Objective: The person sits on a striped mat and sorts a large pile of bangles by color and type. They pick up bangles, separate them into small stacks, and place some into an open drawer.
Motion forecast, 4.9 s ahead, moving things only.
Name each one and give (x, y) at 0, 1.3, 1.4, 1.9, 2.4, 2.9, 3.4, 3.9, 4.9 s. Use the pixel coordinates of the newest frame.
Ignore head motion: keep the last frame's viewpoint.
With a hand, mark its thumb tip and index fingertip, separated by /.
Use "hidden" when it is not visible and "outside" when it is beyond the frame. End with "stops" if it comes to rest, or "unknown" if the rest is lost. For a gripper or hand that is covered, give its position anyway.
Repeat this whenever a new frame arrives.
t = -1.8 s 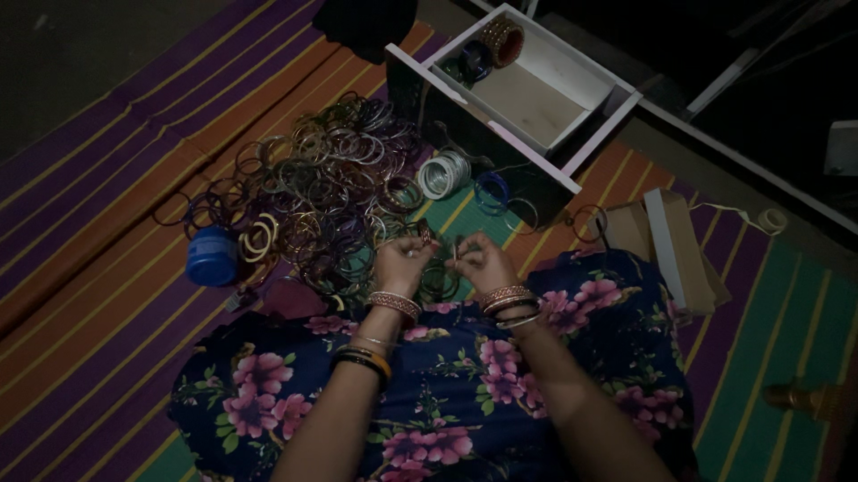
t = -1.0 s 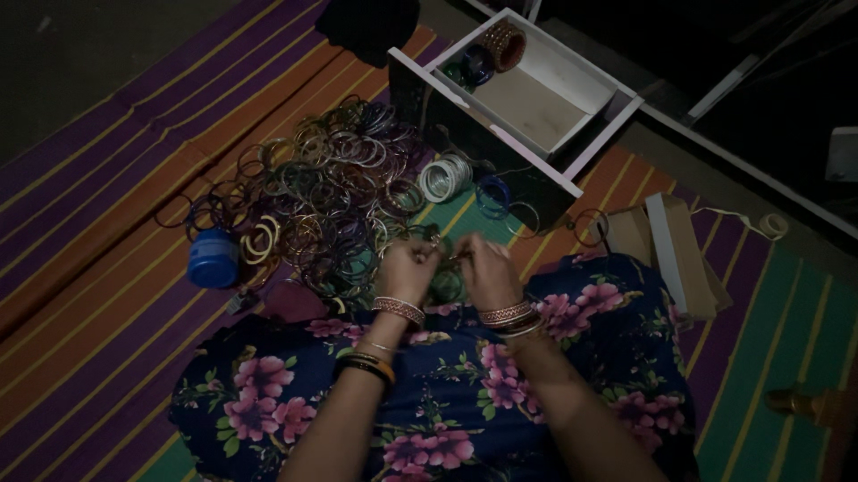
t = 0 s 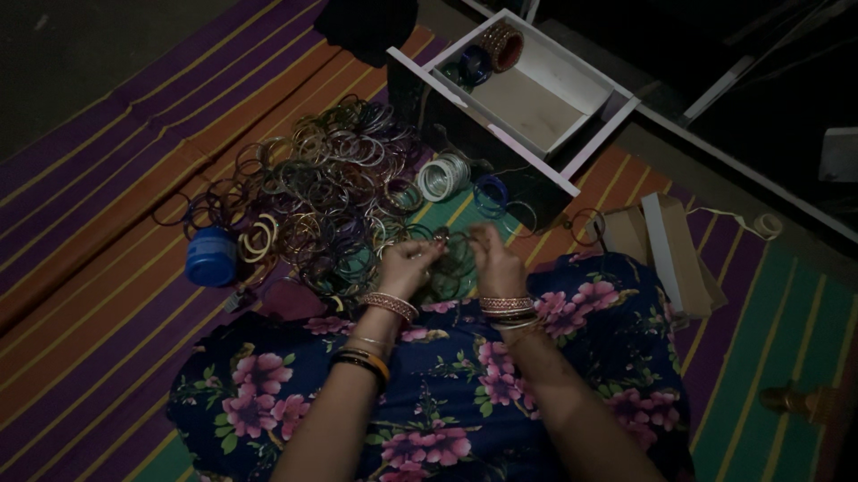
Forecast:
dark red bangle stack: (442, 238) (473, 242) (473, 243) (479, 258) (485, 224) (465, 222) stops
gold patterned bangles: (422, 249) (415, 246) (417, 246) (413, 244) (375, 220) (384, 229) (390, 236) (409, 249) (401, 249)
thin metallic bangle: hidden hidden hidden hidden hidden hidden hidden (436, 262) (515, 240)
left hand: (437, 250)/(438, 252) (430, 246)/(427, 233) (430, 248)/(430, 235) (431, 241)/(428, 228) (377, 216)/(367, 200) (395, 229)/(392, 216) (400, 234)/(405, 223) (417, 243)/(416, 247) (416, 247)/(412, 246)
right hand: (471, 241)/(475, 226) (481, 246)/(485, 231) (479, 245)/(486, 231) (477, 245)/(488, 223) (479, 219)/(486, 201) (459, 234)/(464, 215) (453, 267)/(454, 247) (449, 253)/(449, 241) (523, 231)/(538, 228)

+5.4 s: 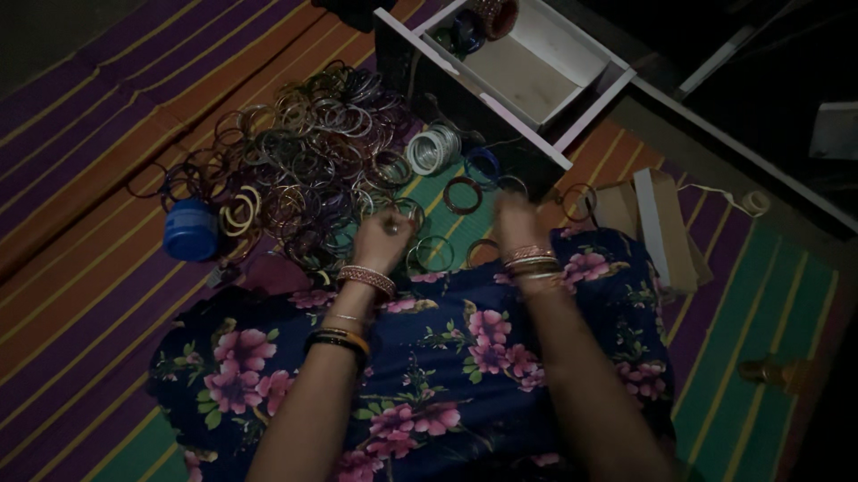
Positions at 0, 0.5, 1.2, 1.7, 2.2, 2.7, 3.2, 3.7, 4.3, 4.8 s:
gold patterned bangles: (394, 225) (394, 227) (410, 233) (398, 227) (336, 188) (286, 167) (352, 182) (417, 204) (414, 208) (407, 206)
green glass bangles: hidden hidden hidden (432, 252) (421, 238) (410, 225) (419, 221) (449, 198) (449, 204) (454, 238)
thin silver-toned bangles: hidden hidden (441, 237) (494, 235) (519, 226) stops
left hand: (410, 224)/(405, 224) (408, 224)/(406, 223) (424, 234)/(421, 235) (415, 223)/(412, 224) (355, 179)/(354, 178) (299, 155)/(298, 156) (367, 173)/(364, 173) (424, 209)/(418, 202) (428, 210)/(423, 208) (420, 204)/(413, 203)
right hand: (501, 223)/(501, 206) (471, 240)/(473, 226) (449, 230)/(451, 218) (490, 233)/(503, 214) (442, 240)/(445, 223) (426, 218)/(427, 202) (432, 214)/(426, 199) (457, 206)/(452, 188) (459, 206)/(458, 192) (457, 232)/(456, 222)

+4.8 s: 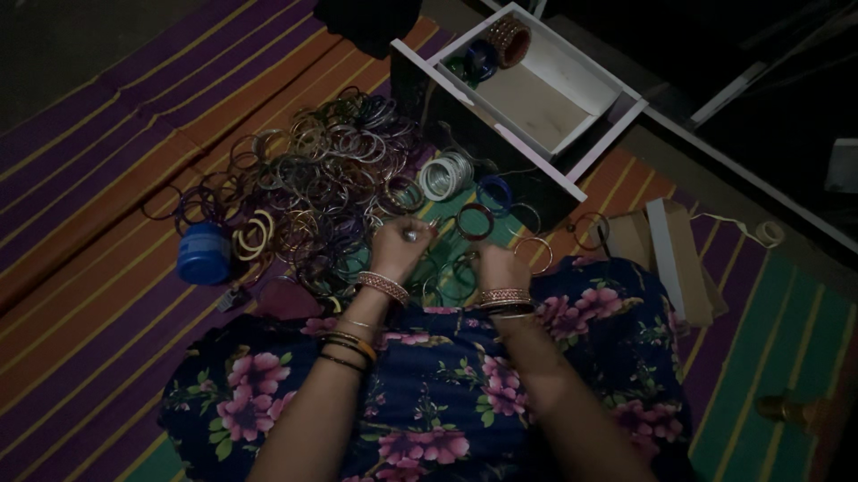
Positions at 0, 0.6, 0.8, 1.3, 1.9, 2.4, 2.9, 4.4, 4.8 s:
gold patterned bangles: (420, 233) (431, 240) (425, 238) (400, 223) (390, 215) (397, 211) (404, 218) (411, 197) (429, 205)
green glass bangles: (466, 266) (469, 243) (472, 241) (470, 260) (501, 91) (472, 58) (471, 64) (463, 68) (463, 68)
left hand: (433, 231)/(426, 229) (446, 245)/(440, 242) (440, 238)/(436, 235) (412, 219)/(408, 219) (403, 210)/(406, 210) (410, 207)/(413, 206) (419, 210)/(423, 215) (424, 200)/(423, 195) (437, 213)/(439, 206)
right hand: (469, 260)/(468, 249) (468, 241)/(472, 228) (472, 241)/(481, 222) (469, 262)/(483, 224) (527, 72)/(518, 71) (499, 5)/(494, 46) (492, 10)/(491, 49) (464, 109)/(466, 96) (447, 192)/(434, 172)

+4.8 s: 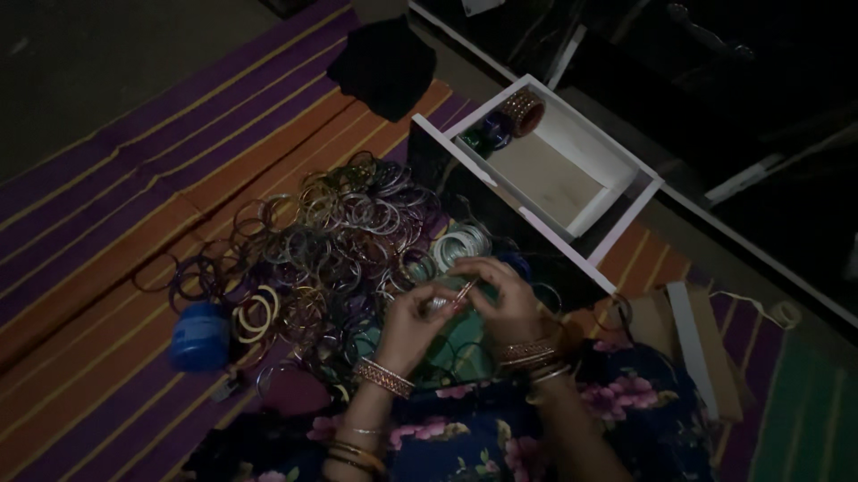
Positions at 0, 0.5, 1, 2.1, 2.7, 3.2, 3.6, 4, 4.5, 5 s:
gold patterned bangles: (449, 300) (435, 301) (423, 297) (355, 279) (360, 276) (391, 281) (304, 253) (307, 270) (301, 266) (320, 259)
thin gold bangles: (465, 289) (483, 290) (526, 301) (546, 342) (546, 342) hidden hidden hidden hidden hidden
thin dark glittery bangles: hidden hidden hidden hidden hidden hidden hidden (365, 268) (382, 267) (406, 284)
left hand: (457, 307)/(459, 298) (445, 298)/(454, 289) (434, 295)/(442, 288) (368, 277)/(366, 265) (367, 268)/(367, 259) (400, 283)/(396, 290) (319, 263)/(326, 267) (319, 269)/(328, 274) (314, 267)/(325, 272) (330, 264)/(343, 266)
right hand: (469, 288)/(456, 268) (504, 282)/(505, 273) (543, 296)/(549, 289) (447, 299)/(441, 275) (444, 288)/(444, 279) (437, 272)/(436, 248) (410, 259)/(411, 237) (360, 270)/(369, 256) (387, 265)/(379, 250) (419, 280)/(420, 265)

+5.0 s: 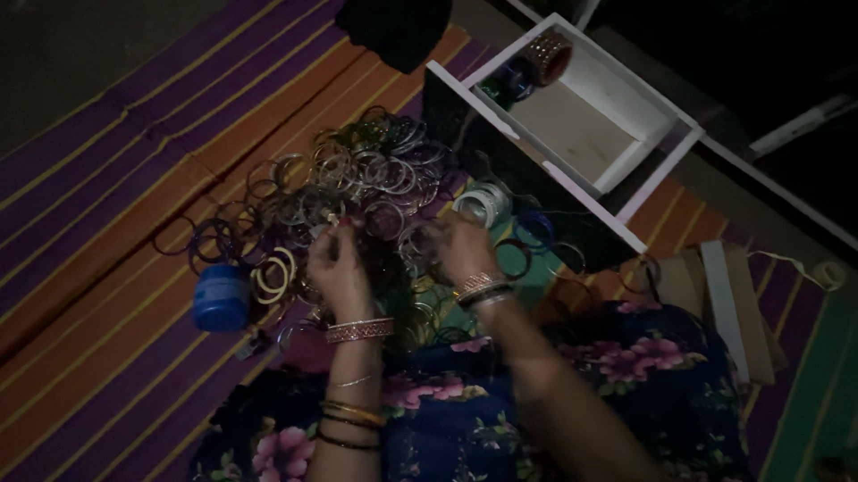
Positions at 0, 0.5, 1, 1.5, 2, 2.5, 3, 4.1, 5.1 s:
gold patterned bangles: (332, 220) (358, 227) (396, 247) (432, 260) (453, 266) (397, 241) (363, 217) (366, 219) (373, 221)
thin dark glittery bangles: (422, 245) (581, 297) (570, 296) (555, 281) (497, 283) (466, 312) hidden hidden hidden
bunch of mixed dark and silver bangles: hidden hidden hidden hidden hidden (401, 138) (401, 138) (370, 135) (390, 133)
left hand: (344, 225)/(357, 227) (368, 232)/(372, 229) (407, 246)/(408, 250) (452, 267)/(452, 266) (466, 276)/(461, 270) (408, 243)/(399, 239) (379, 226)/(373, 229) (384, 228)/(383, 233) (387, 228)/(383, 231)
right hand: (436, 241)/(437, 225) (592, 292)/(607, 288) (563, 305)/(581, 294) (540, 293)/(547, 264) (493, 297)/(492, 268) (461, 320)/(461, 298) (430, 188)/(419, 171) (398, 155)/(380, 119) (411, 145)/(411, 140)

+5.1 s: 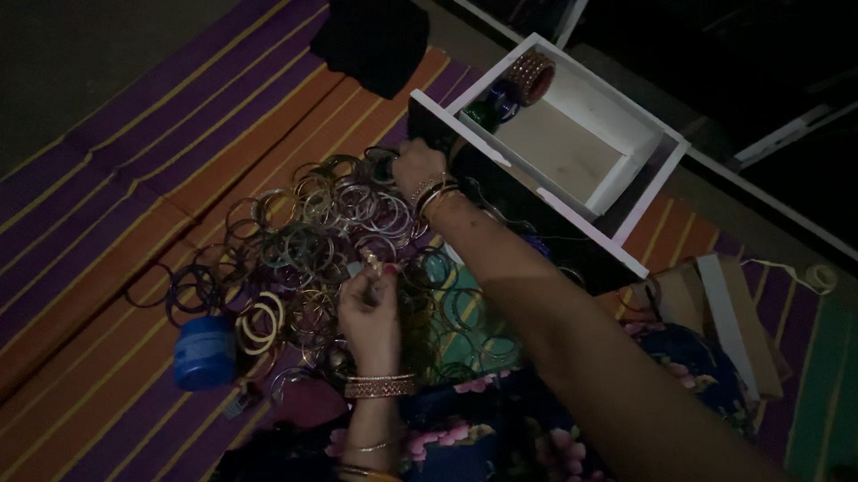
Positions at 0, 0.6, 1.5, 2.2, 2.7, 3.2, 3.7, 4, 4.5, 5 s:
gold patterned bangles: (374, 264) (368, 267) (419, 303) hidden hidden hidden hidden hidden hidden hidden
bunch of mixed dark and silver bangles: (385, 165) (440, 219) (485, 358) (492, 361) (499, 347) (497, 336) (490, 341) (496, 345) (499, 342) (507, 346)
pale white bangles: hidden hidden (466, 359) (398, 335) (401, 350) stops
left hand: (389, 272)/(385, 273) (385, 274)/(379, 276) (432, 315)/(427, 307) (428, 346)/(429, 341) (478, 346)/(468, 340) (461, 335)/(453, 334) (466, 331)/(455, 328) (469, 342)/(460, 338) stops
right hand: (407, 176)/(407, 171) (444, 268)/(451, 239) (480, 367)/(476, 356) (483, 372)/(488, 364) (484, 365)/(485, 357) (484, 353)/(490, 356) (480, 360)/(480, 352) (484, 361)/(486, 352) (488, 357)/(493, 346) (489, 359)/(496, 346)

